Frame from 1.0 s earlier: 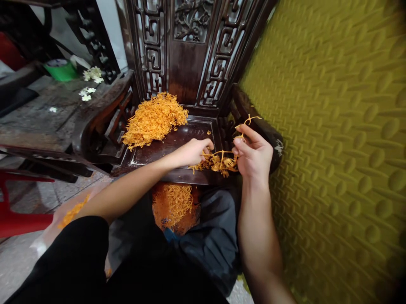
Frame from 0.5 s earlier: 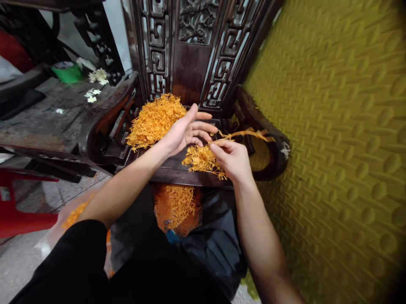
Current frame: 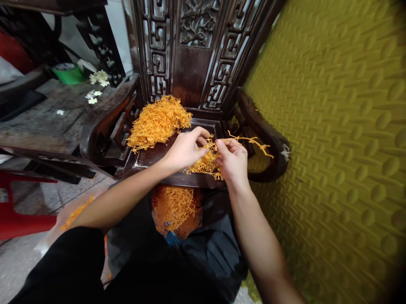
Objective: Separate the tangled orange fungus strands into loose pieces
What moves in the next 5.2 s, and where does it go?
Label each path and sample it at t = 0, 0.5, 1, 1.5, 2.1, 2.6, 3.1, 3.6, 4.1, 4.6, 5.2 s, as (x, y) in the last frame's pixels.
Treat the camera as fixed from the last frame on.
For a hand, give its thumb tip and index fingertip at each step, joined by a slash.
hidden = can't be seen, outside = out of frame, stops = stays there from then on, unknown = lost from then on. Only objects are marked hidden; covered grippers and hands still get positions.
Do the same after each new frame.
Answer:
orange branching fungus strand: (232, 140) (228, 140) (217, 145) (239, 139) (242, 140) (226, 132) (250, 137) (255, 141) (250, 141) (250, 139) (284, 142)
left hand: (207, 150)/(210, 139) (205, 154)/(207, 149) (194, 125)/(193, 123) (212, 149)/(207, 160) (223, 170)/(211, 174) (233, 192)/(219, 204) (217, 164)/(212, 161) (206, 138)/(208, 131) (220, 147)/(221, 140) (209, 133)/(202, 138) (178, 116)/(175, 119)
right hand: (217, 139)/(217, 145) (215, 140)/(216, 144) (215, 142)/(219, 148) (246, 132)/(243, 142) (253, 126)/(250, 138) (232, 118)/(230, 131) (254, 130)/(257, 141) (250, 137)/(254, 143) (245, 138)/(249, 143) (246, 135)/(250, 143) (281, 141)/(282, 154)

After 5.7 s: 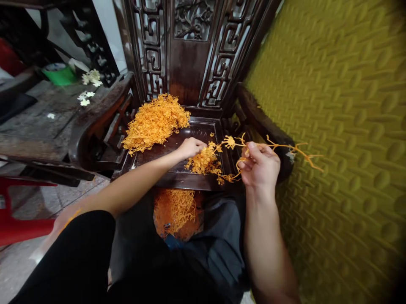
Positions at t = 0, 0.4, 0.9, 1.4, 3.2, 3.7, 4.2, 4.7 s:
orange branching fungus strand: (250, 146) (247, 144) (260, 146) (258, 148) (247, 149) (246, 149) (254, 146) (263, 142)
left hand: (208, 145)/(206, 150) (211, 142)/(211, 145) (201, 140)/(202, 145) (205, 140)/(212, 139) (230, 154)/(223, 140) (230, 157)/(224, 140) unknown
right hand: (249, 141)/(253, 149) (244, 139)/(249, 148) (265, 145)/(267, 154) (261, 144)/(264, 155) (249, 144)/(251, 151) (244, 146)/(249, 153) unknown

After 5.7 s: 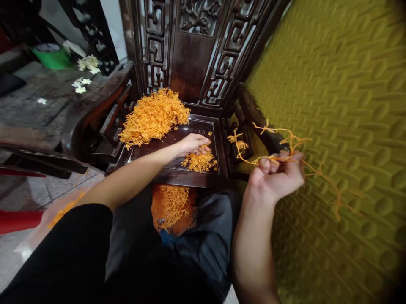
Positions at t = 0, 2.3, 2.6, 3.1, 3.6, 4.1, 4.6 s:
orange branching fungus strand: (289, 152) (319, 160) (291, 153) (278, 151) (247, 186) hidden hidden
left hand: (208, 141)/(210, 145) (198, 157)/(189, 159) (203, 162)/(201, 137) (220, 147)/(223, 146) (192, 154)/(192, 143) (187, 158)/(190, 154) (169, 148)/(173, 144)
right hand: (295, 153)/(290, 159) (340, 172)/(336, 180) (302, 156)/(296, 165) (297, 152)/(289, 163) (229, 179)/(229, 182) (191, 215)/(182, 199) (172, 126)/(172, 117)

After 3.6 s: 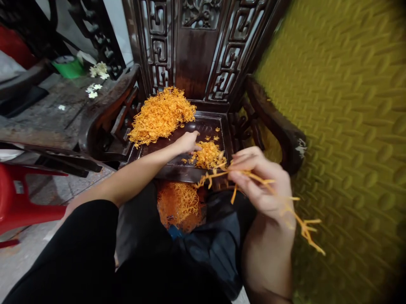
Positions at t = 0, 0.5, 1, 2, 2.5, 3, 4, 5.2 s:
orange branching fungus strand: hidden hidden hidden hidden hidden (190, 118) (189, 140) (202, 157)
left hand: (199, 151)/(199, 139) (194, 155)/(197, 151) (176, 145)/(179, 141) unknown
right hand: (234, 172)/(235, 175) (199, 211)/(190, 195) (177, 124)/(177, 114) unknown

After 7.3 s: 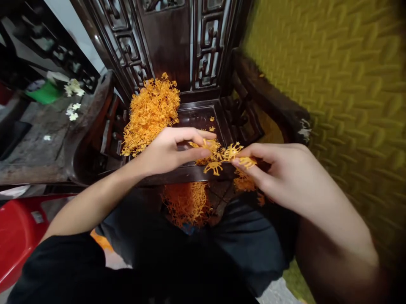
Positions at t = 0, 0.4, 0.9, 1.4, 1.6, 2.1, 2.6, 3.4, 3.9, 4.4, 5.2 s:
orange branching fungus strand: (230, 159) (219, 157) (214, 156) (236, 149) (237, 151) (228, 146) (230, 139) (220, 143) (218, 146) (239, 138) (221, 146)
left hand: (212, 153)/(201, 154) (208, 145)/(207, 150) (203, 146)/(205, 150) (202, 119)/(191, 123) (216, 145)/(218, 127) (216, 136)/(220, 129) (204, 142)/(207, 135) (221, 142)/(222, 131) (219, 143)/(217, 143) (212, 150)/(207, 148) (225, 145)/(224, 135)
right hand: (236, 161)/(234, 167) (218, 152)/(220, 159) (215, 151)/(215, 156) (238, 136)/(238, 138) (238, 137)/(239, 139) (229, 135)/(229, 138) (230, 128)/(234, 121) (218, 131)/(223, 130) (216, 141)/(220, 135) (237, 129)/(241, 129) (221, 134)/(224, 126)

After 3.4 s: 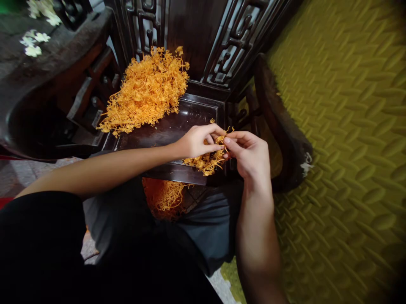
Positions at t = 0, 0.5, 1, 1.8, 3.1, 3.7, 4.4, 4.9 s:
orange branching fungus strand: (219, 150) (217, 153) (239, 150) (220, 154) (232, 169) (234, 163) (229, 160) (233, 166)
left hand: (221, 149)/(225, 138) (220, 150)/(216, 149) (209, 156)/(204, 152) (224, 154)/(226, 143) (214, 155)/(215, 152) (212, 134)/(211, 137) (207, 142)/(213, 125) (215, 166)/(229, 144)
right hand: (223, 138)/(227, 137) (218, 147)/(222, 142) (241, 141)/(244, 142) (226, 142)/(232, 134) (245, 150)/(249, 140) (248, 154)/(254, 148) (247, 141)/(250, 136) (275, 135)/(272, 132)

